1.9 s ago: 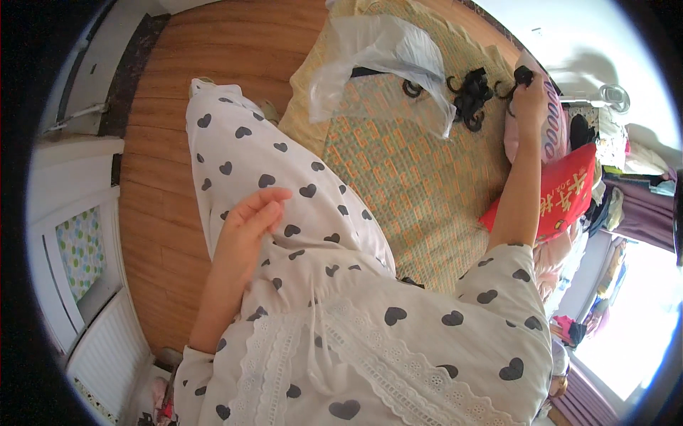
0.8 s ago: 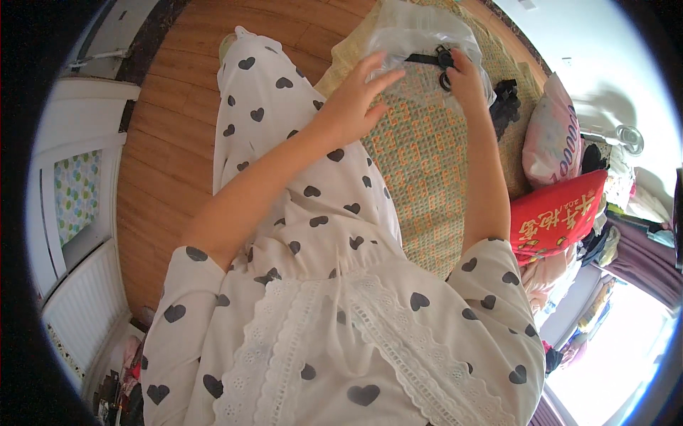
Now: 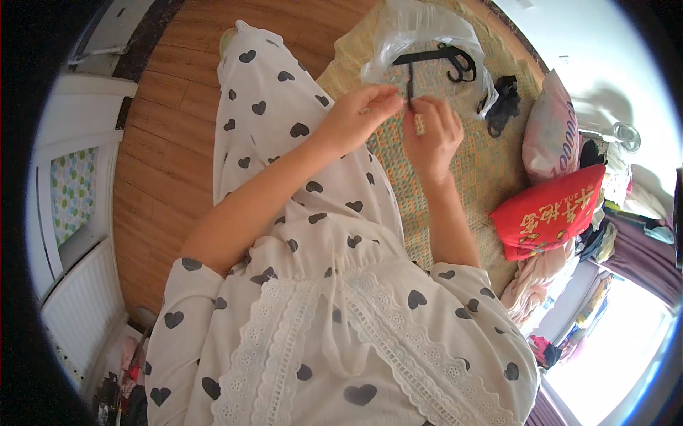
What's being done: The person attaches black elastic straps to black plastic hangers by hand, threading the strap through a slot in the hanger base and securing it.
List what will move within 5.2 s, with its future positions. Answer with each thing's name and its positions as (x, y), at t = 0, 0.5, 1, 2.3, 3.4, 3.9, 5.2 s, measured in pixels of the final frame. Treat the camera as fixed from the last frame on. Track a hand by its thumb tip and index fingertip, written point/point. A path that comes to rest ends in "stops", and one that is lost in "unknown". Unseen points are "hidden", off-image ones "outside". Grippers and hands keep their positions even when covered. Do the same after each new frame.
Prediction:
black plastic double hook: (411, 91) (352, 144) (311, 165) (293, 163) (283, 153) (294, 156) (293, 152)
black elastic strap: (422, 56) (420, 58) (443, 84) (339, 119) (345, 105) (342, 113) (343, 113)
left hand: (395, 103)/(395, 104) (337, 129)/(356, 116) (296, 148)/(316, 131) (296, 169)/(310, 136) (295, 154)/(295, 130) (303, 154)/(309, 139) (303, 156)/(308, 137)
right hand: (410, 111)/(413, 105) (435, 63)/(444, 57) (477, 90)/(486, 89) (378, 72)/(382, 71) (359, 118)/(347, 88) (349, 104)/(344, 106) (340, 134)/(330, 107)

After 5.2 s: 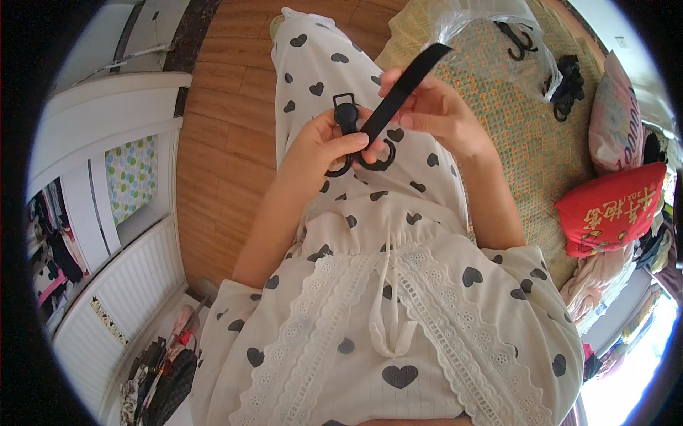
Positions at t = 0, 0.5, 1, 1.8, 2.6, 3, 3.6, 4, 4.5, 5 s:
black plastic double hook: (351, 133) (357, 130) (359, 128) (356, 119) (360, 117) (363, 121) (368, 122) (368, 135) stops
black elastic strap: (400, 93) (411, 139) (441, 117) (429, 134) (438, 151) (433, 162) (431, 176) (435, 167) (425, 169) (416, 179)
left hand: (363, 136)/(369, 117) (357, 124)/(372, 116) (361, 124)/(373, 113) (361, 117)/(371, 106) (356, 109)/(371, 105) (359, 113)/(373, 108) (357, 118)/(383, 106) (356, 116)/(387, 109) (364, 123)/(383, 107) (356, 123)/(371, 118)
right hand: (399, 114)/(387, 87) (392, 136)/(399, 122) (400, 104)/(413, 97) (377, 130)/(370, 113) (376, 128)/(384, 116) (375, 132)/(381, 119) (380, 130)/(387, 115) (381, 137)/(386, 122) (379, 133)/(387, 117) (377, 142)/(381, 122)

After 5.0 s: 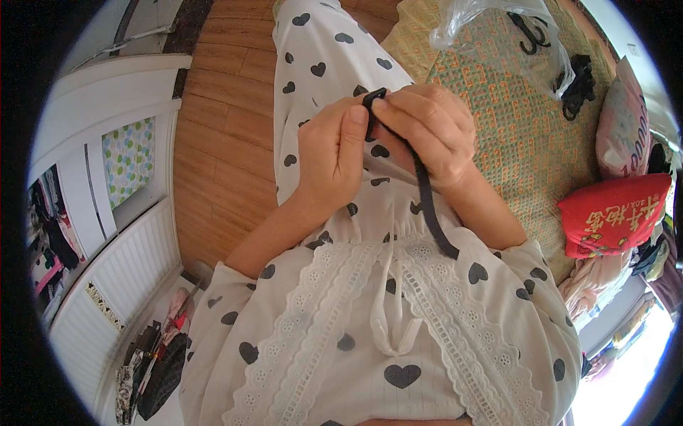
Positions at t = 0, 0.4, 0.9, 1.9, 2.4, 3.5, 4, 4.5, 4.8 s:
black plastic double hook: (371, 115) (371, 115) (368, 116) (362, 124) (370, 106) (371, 106) (358, 104) (365, 106) (366, 107)
black elastic strap: (420, 168) (419, 163) (407, 166) (356, 152) (364, 117) (371, 116) (352, 112) (361, 112) (361, 113)
left hand: (359, 106)/(375, 102) (361, 101)/(376, 95) (355, 105)/(368, 104) (314, 71)/(309, 68) (337, 77)/(347, 88) (333, 85)/(337, 82) (342, 75)/(356, 82) (341, 69)/(358, 80) (347, 71)/(362, 84)
right hand: (381, 127)/(386, 106) (383, 123)/(381, 101) (383, 119)/(382, 112) (359, 141)/(356, 123) (366, 114)/(360, 97) (371, 112)/(358, 100) (359, 108)/(348, 91) (364, 110)/(356, 96) (367, 112)/(360, 99)

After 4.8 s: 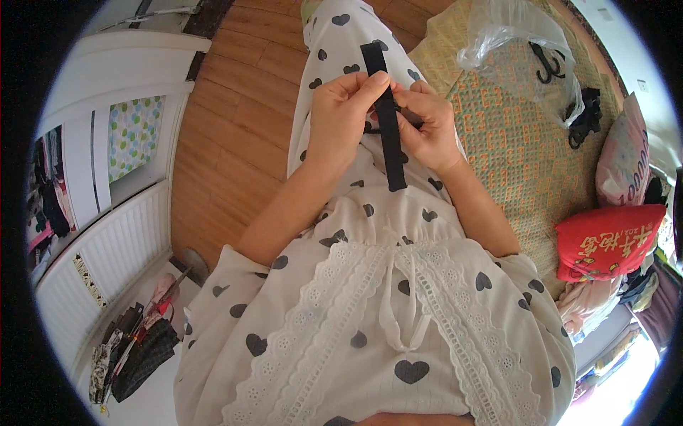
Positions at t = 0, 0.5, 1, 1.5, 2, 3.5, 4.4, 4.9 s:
black plastic double hook: (393, 112) (392, 111) (388, 131) (385, 131) (389, 135) (399, 141) (399, 134) (418, 138)
black elastic strap: (387, 117) (381, 118) (387, 126) (380, 123) (388, 121) (389, 118) (383, 86) (404, 100)
left hand: (382, 74)/(394, 90) (385, 80)/(391, 94) (382, 97)/(379, 104) (384, 103)/(382, 106) (381, 99)/(383, 105) (377, 83)/(382, 95) (385, 107)/(391, 87) (401, 119)/(393, 83)
right hand: (392, 117)/(387, 104) (392, 121)/(390, 108) (385, 128)/(377, 111) (388, 133)/(382, 114) (388, 134)/(380, 113) (396, 144)/(390, 132) (412, 140)/(410, 128) (423, 100)/(422, 105)

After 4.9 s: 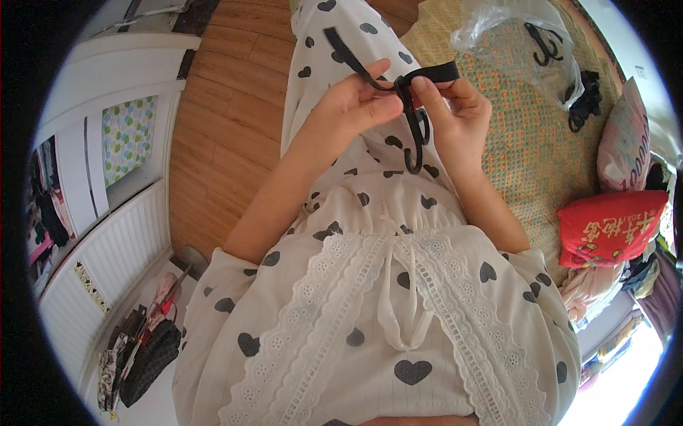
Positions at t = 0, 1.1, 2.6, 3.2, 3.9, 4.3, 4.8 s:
black plastic double hook: (413, 122) (398, 112) (370, 108) (349, 56) (332, 55) (333, 54) (404, 111)
black elastic strap: (397, 84) (391, 81) (395, 95) (423, 107) (394, 89) (392, 91) (401, 95)
left hand: (394, 103)/(384, 67) (391, 112)/(405, 98) (375, 110)/(386, 97) (370, 94)/(378, 103) (356, 79)/(359, 94) (348, 78)/(356, 92) (385, 107)/(384, 94)
right hand: (417, 83)/(416, 88) (405, 132)/(421, 122) (400, 95)/(396, 92) (405, 101)/(410, 89) (406, 94)/(412, 83) (417, 91)/(413, 83) (417, 84)/(401, 87)

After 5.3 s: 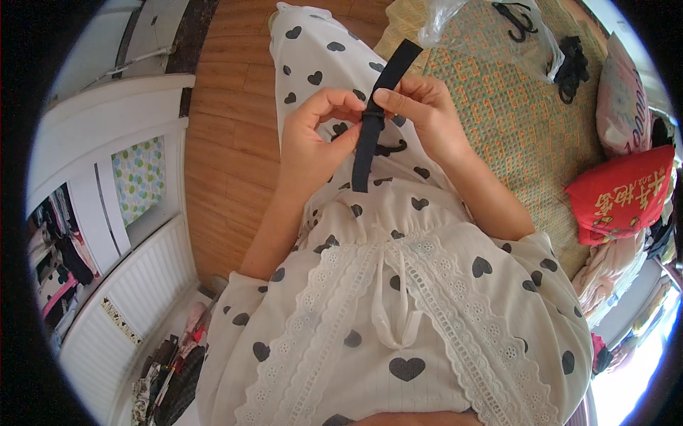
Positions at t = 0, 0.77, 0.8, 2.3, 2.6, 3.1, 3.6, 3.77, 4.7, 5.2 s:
black plastic double hook: (378, 133) (367, 134) (369, 134) (368, 148) (366, 160) (361, 127) (361, 120) (364, 116) (370, 106) (368, 104)
black elastic strap: (375, 111) (363, 122) (364, 122) (371, 98) (386, 116) (379, 127) stops
left hand: (360, 125)/(357, 105) (349, 109)/(347, 110) (349, 109)/(349, 110) (357, 132)/(345, 141) (349, 134)/(333, 136) (341, 113)/(344, 109) (352, 106)/(349, 111) (359, 110)/(355, 114) (360, 113)/(348, 113) (360, 112)/(344, 109)
right hand: (376, 95)/(379, 109) (366, 113)/(368, 120) (368, 112)/(370, 119) (380, 107)/(364, 87) (387, 133)/(365, 112) (391, 122)/(379, 117) (390, 128)/(383, 126) (390, 123)/(388, 128) (389, 125)/(390, 123) (385, 125)/(387, 122)

